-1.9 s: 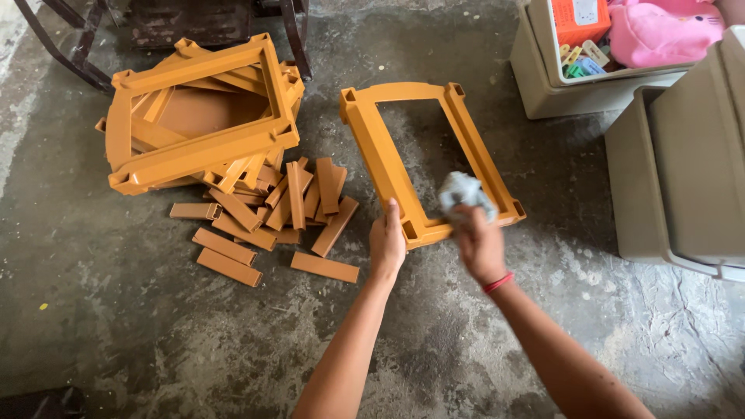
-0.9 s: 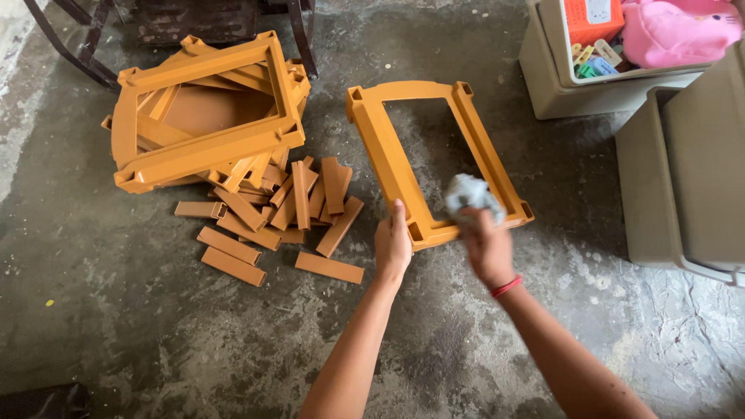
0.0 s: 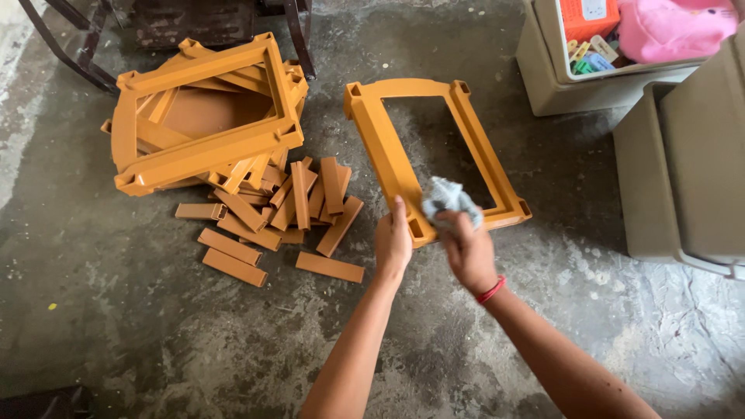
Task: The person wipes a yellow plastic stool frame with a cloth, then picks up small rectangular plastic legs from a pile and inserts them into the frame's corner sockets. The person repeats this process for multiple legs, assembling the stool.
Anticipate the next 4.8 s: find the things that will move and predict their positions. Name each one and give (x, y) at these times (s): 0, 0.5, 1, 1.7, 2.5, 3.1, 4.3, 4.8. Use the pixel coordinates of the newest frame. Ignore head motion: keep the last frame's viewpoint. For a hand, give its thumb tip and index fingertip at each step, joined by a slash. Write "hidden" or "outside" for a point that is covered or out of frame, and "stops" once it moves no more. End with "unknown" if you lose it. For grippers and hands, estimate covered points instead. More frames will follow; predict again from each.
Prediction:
light blue-grey cloth: (448, 203) (512, 189) (438, 202) (469, 193) (517, 190) (429, 208) (470, 197) (476, 198)
right hand: (447, 229)/(444, 215) (498, 206)/(502, 195) (436, 227)/(436, 215) (458, 219)/(462, 207) (507, 207)/(510, 194) (429, 235)/(427, 222) (460, 220)/(463, 213) (468, 222)/(468, 212)

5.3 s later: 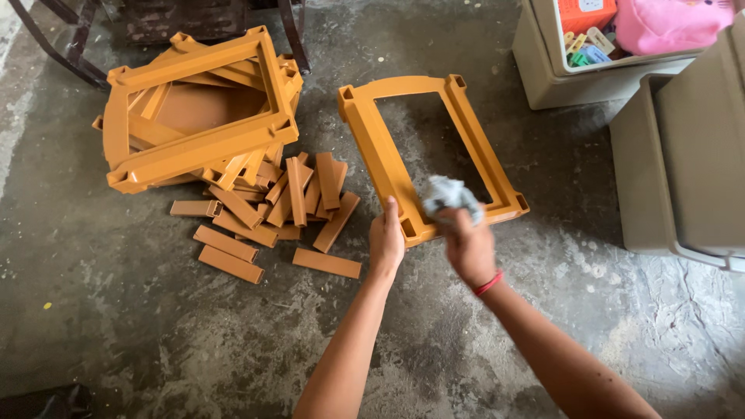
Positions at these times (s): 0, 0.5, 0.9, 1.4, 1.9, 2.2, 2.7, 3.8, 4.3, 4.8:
light blue-grey cloth: (448, 198) (509, 184) (412, 210) (520, 185) (411, 207) (451, 199) (515, 183) (520, 182) (409, 206) (526, 180)
right hand: (444, 223)/(444, 212) (499, 206)/(501, 193) (415, 241)/(410, 228) (512, 208)/(512, 194) (417, 237)/(410, 222) (443, 223)/(443, 212) (510, 210)/(505, 191) (513, 208)/(510, 192) (416, 235)/(406, 224) (519, 206)/(518, 190)

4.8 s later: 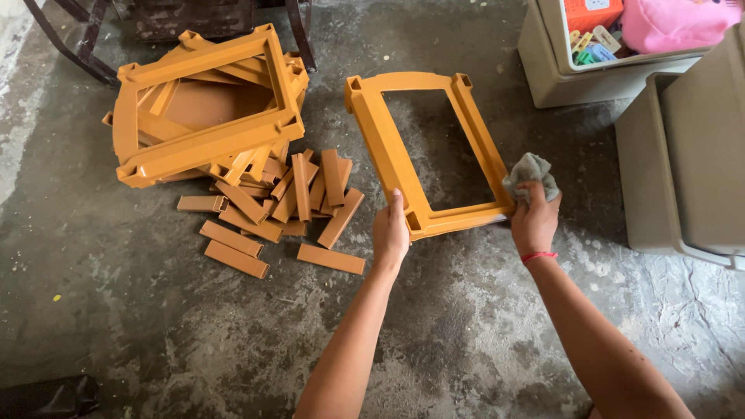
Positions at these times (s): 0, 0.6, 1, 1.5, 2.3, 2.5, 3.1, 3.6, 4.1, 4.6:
yellow plastic stool frame: (433, 151) (433, 152) (430, 151) (433, 150) (431, 154) (429, 152) (458, 157) (468, 178) (467, 180) (459, 181)
light blue-grey cloth: (530, 177) (407, 206) (515, 185) (433, 200) (500, 186) (421, 204) (451, 170) (471, 209) (490, 220) (487, 204)
left hand: (396, 190)/(415, 214) (399, 202)/(410, 212) (393, 192)/(412, 214) (395, 198)/(411, 210) (392, 196)/(412, 214) (394, 202)/(408, 208) (456, 219)/(450, 213) (470, 252)/(465, 252) (353, 198)/(336, 184) (332, 194)/(310, 189)
right hand: (522, 202)/(522, 186) (415, 235)/(406, 224) (512, 209)/(506, 196) (438, 227)/(429, 217) (496, 212)/(490, 196) (428, 235)/(420, 221) (425, 211)/(458, 146) (478, 249)/(469, 189) (505, 253)/(478, 206) (493, 225)/(478, 189)

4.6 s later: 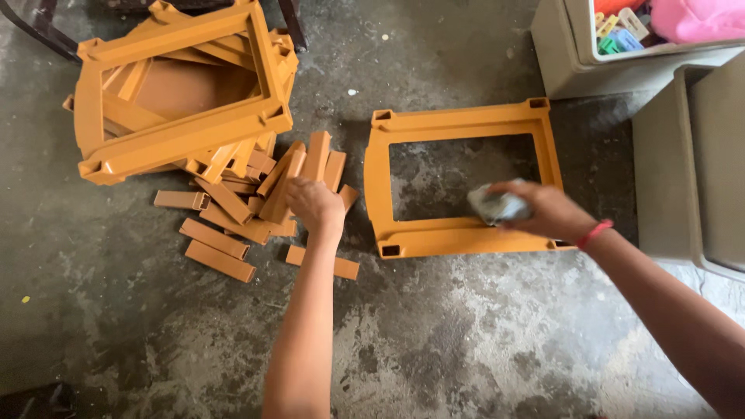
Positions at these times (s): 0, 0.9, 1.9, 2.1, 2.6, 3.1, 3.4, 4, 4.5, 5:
yellow plastic stool frame: (466, 178) (485, 184) stops
light blue-grey cloth: (496, 205) (550, 3) (487, 159) (486, 127) (473, 170) (613, 96) (523, 125) (547, 81) (490, 289) (475, 287)
orange-brown rectangular plastic leg: (315, 163) (546, 128) (492, 252) (507, 228) (458, 181) (556, 96) (565, 61) (494, 139) (472, 172) (525, 180)
left hand: (326, 185)/(302, 179) (509, 59)/(558, 51) (466, 117)/(504, 83) (460, 114)/(495, 114) (378, 110)/(411, 113) (522, 126)/(534, 126) (486, 111)/(529, 90) (474, 128)/(490, 127) (467, 176)/(456, 164) (522, 210)/(504, 164)
right hand: (500, 228)/(486, 188) (571, 32)/outside (494, 180)/(490, 157) (498, 149)/(497, 130) (472, 194)/(466, 162) (631, 59)/(658, 16) (538, 170)/(543, 140) (549, 129)/(560, 92) (502, 265)/(498, 244) (544, 193)/(544, 177)

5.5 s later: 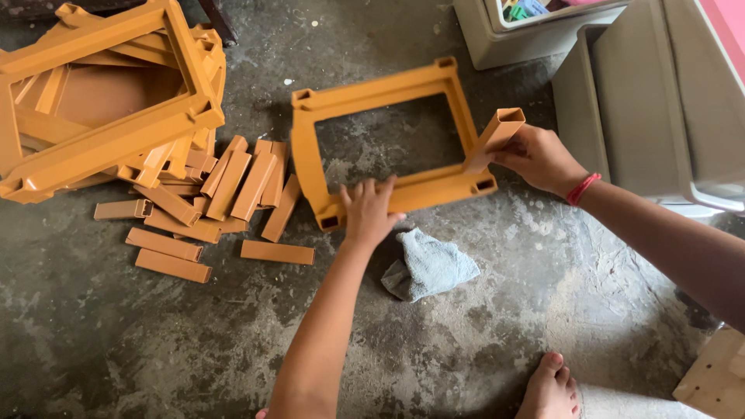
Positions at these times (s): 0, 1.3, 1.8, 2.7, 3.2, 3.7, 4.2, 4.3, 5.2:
yellow plastic stool frame: (390, 143) (372, 134) (375, 135) (373, 129) (355, 131) stops
light blue-grey cloth: (430, 265) (430, 265) (430, 265) (430, 265) (430, 265) (401, 239) (444, 162) (449, 149) (448, 135)
orange-brown rectangular plastic leg: (492, 140) (484, 147) (479, 147) (490, 156) (476, 149) stops
orange-brown rectangular plastic leg: (277, 253) (277, 253) (277, 253) (277, 253) (277, 253) (277, 253) (258, 263) (264, 258) (451, 203)
left hand: (405, 217)/(392, 175) (395, 205)/(382, 165) (396, 206)/(383, 166) (345, 201)/(350, 171) (333, 193)/(308, 170) (292, 215)/(276, 206) (305, 258)/(276, 242) (299, 238)/(278, 242) (402, 81)/(454, 74)
right hand: (496, 157)/(494, 147) (486, 146)/(488, 138) (470, 150)/(484, 154) (469, 149)/(483, 156) (425, 252)/(432, 204) (418, 245)/(409, 224) (437, 176)/(439, 136) (440, 163)/(442, 121) (437, 133)/(443, 103)

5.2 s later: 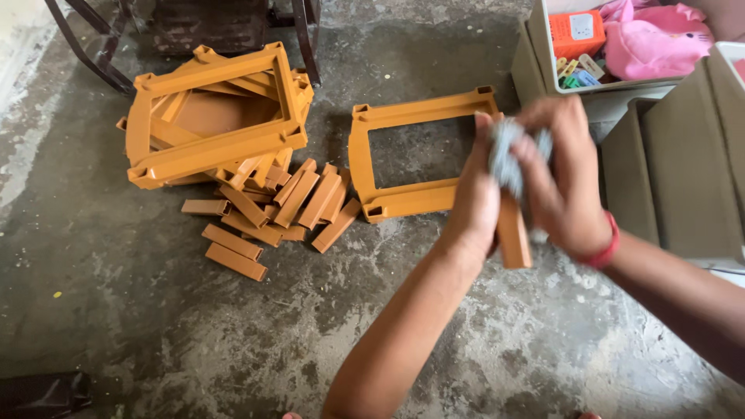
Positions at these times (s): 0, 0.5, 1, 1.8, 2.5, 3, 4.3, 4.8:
light blue-grey cloth: (512, 157) (485, 134) (458, 184) (499, 126) (438, 202) (441, 264) stops
orange-brown rectangular plastic leg: (509, 215) (485, 203) (449, 175) (501, 201) (427, 161) (408, 179) (383, 207) (385, 209)
left hand: (479, 116)/(519, 116) (447, 117)/(492, 100) (412, 118)/(456, 101) (463, 134)/(505, 116) (402, 141)/(440, 134) (364, 173)/(380, 164) (383, 229)/(379, 216) (359, 233)/(357, 228)
right hand: (505, 151)/(512, 130) (484, 140)/(497, 125) (462, 190)/(472, 158) (496, 140)/(504, 106) (442, 221)/(448, 206) (435, 240)/(438, 194) (382, 211)/(383, 193) (382, 215)/(387, 193)

